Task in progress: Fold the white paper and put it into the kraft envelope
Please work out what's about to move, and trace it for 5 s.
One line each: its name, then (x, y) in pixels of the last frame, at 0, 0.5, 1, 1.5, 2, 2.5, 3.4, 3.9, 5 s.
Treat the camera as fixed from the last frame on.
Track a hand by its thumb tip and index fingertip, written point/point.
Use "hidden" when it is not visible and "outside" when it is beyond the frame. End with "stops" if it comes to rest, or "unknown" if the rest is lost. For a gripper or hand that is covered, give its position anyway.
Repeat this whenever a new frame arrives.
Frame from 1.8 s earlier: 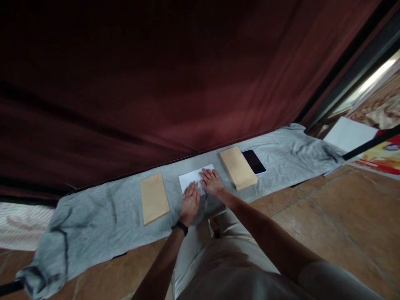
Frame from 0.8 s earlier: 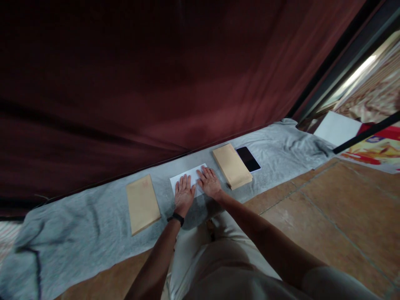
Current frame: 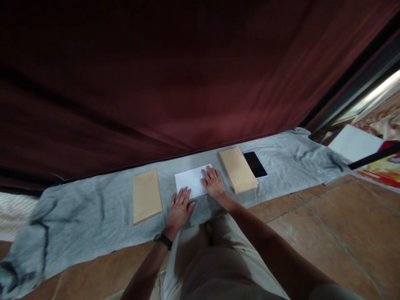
white paper: (194, 182) (195, 182) (189, 168) (195, 188) (198, 192) (197, 188) (197, 185) stops
left hand: (192, 202)/(190, 191) (183, 189)/(179, 191) (174, 173)/(176, 172) (192, 211)/(200, 204) (189, 214)/(194, 209) (186, 201)/(187, 202) (185, 194)/(185, 195) (183, 192)/(184, 195) (182, 187)/(180, 189)
right hand: (202, 181)/(203, 171) (203, 180)/(203, 171) (212, 172)/(214, 162) (217, 200)/(208, 194) (216, 205)/(210, 203) (213, 191)/(213, 195) (209, 184)/(212, 186) (208, 181)/(211, 183) unknown

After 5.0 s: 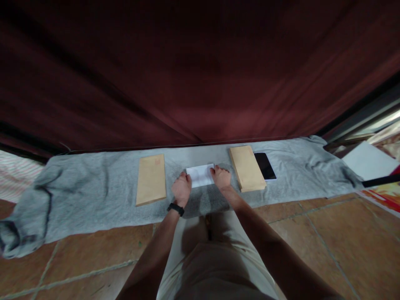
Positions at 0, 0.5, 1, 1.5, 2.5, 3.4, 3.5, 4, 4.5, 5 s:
left hand: (188, 177)/(185, 178) (188, 177)/(185, 178) (188, 177)/(186, 178) (189, 177)/(186, 177) (207, 195)/(201, 182) (203, 192)/(203, 181) (201, 190)/(202, 180) (199, 180)/(198, 170) (196, 175)/(195, 167) (196, 172)/(193, 173)

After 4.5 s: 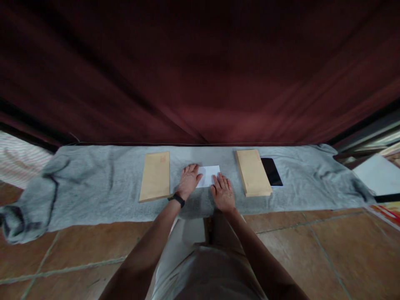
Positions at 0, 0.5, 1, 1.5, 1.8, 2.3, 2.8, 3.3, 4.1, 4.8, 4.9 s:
left hand: (201, 175)/(200, 167) (200, 172)/(198, 173) (199, 179)/(197, 181) (200, 180)/(196, 181) (199, 176)/(196, 181) (200, 176)/(197, 173) (194, 174)/(194, 165) (208, 205)/(205, 191) (208, 204)/(207, 191) (205, 203)/(206, 192) (204, 203)/(206, 193)

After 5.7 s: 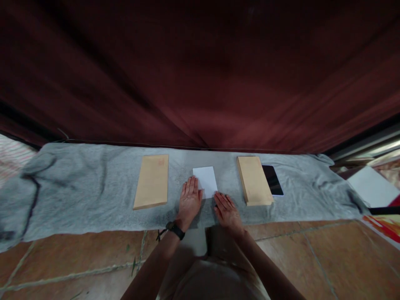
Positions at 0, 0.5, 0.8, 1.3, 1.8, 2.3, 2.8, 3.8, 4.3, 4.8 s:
white paper: (205, 182) (205, 181) (205, 182) (205, 182) (202, 177) (202, 190) stops
left hand: (201, 192)/(198, 180) (212, 211)/(213, 199) (213, 210)/(214, 198) (212, 210)/(213, 197) (208, 208)/(208, 194) (182, 197)/(183, 186) (199, 197)/(201, 183) (209, 204)/(203, 189) (162, 196)/(152, 184) (146, 191)/(141, 193)
right hand: (216, 208)/(212, 196) (218, 196)/(214, 187) (215, 182)/(212, 174) (218, 185)/(217, 179) (214, 183)/(212, 185) (217, 199)/(208, 197) (200, 192)/(197, 182) (214, 196)/(215, 183) stops

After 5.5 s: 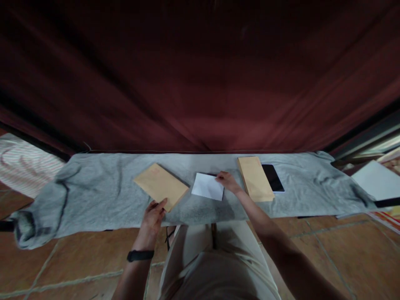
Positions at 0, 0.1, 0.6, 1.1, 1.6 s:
white paper: (208, 187) (212, 179) stops
kraft envelope: (161, 186) (163, 186) (177, 187) (184, 202) (186, 201)
left hand: (169, 201)/(163, 199) (174, 201)/(168, 199) (192, 199)/(188, 197) (198, 218)/(196, 212) (195, 214)/(198, 185)
right hand: (217, 178)/(216, 180) (222, 175)/(220, 177) (205, 192)/(201, 193) (211, 196)/(206, 196) (214, 198)/(209, 196)

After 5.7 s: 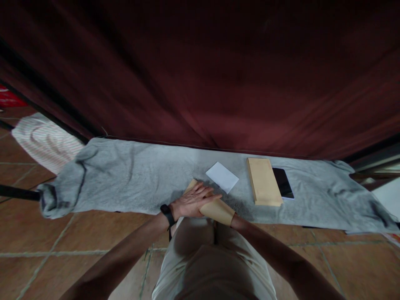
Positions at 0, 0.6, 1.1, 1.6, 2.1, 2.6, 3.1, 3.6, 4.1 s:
white paper: (222, 178) (222, 178) (222, 178) (221, 176) (224, 178) (232, 184) (227, 190) (225, 190) (224, 189)
kraft envelope: (209, 203) (206, 197) (185, 187) (175, 180) stops
left hand: (205, 215)/(220, 197) (203, 209)/(217, 192) (185, 197)/(197, 179) (173, 191)/(182, 169) (172, 195)/(181, 171) (217, 199)/(213, 190) (213, 189)/(214, 190) (227, 219)/(227, 202) (223, 216)/(222, 200)

